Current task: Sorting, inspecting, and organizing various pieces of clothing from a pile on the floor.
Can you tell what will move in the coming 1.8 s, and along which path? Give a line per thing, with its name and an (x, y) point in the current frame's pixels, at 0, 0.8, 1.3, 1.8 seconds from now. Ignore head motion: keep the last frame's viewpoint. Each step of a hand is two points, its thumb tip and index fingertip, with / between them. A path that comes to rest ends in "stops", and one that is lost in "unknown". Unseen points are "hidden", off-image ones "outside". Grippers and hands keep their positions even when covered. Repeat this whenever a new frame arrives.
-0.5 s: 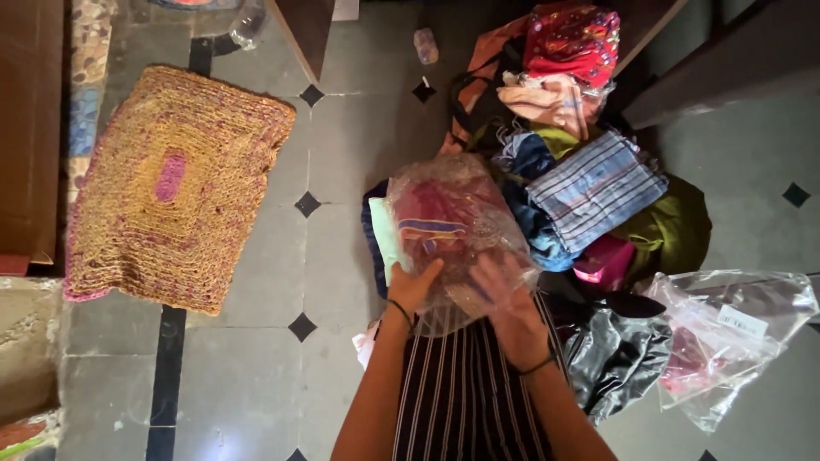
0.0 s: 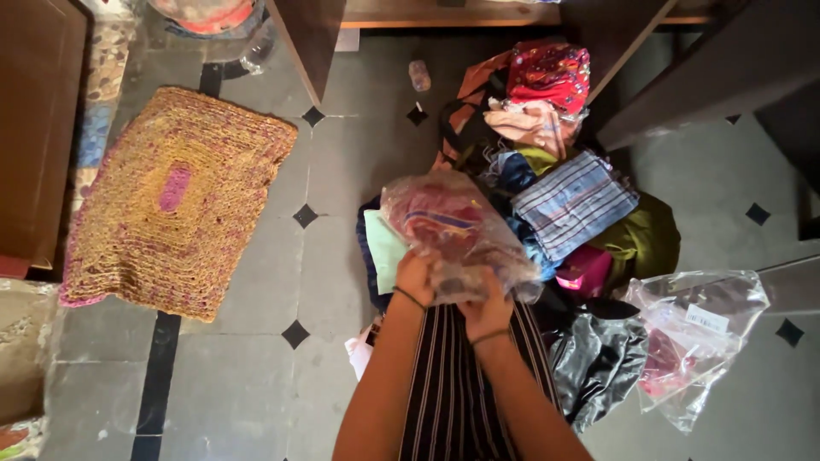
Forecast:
clear plastic bag of folded red, blue and gold clothes: (451, 233) (457, 253) (453, 271) (453, 258)
left hand: (433, 256)/(427, 241) (405, 307)/(402, 271) (424, 317)/(423, 307) (380, 309)/(380, 305)
right hand: (488, 273)/(493, 268) (472, 311)/(443, 291) (530, 327)/(511, 321) (536, 334)/(507, 318)

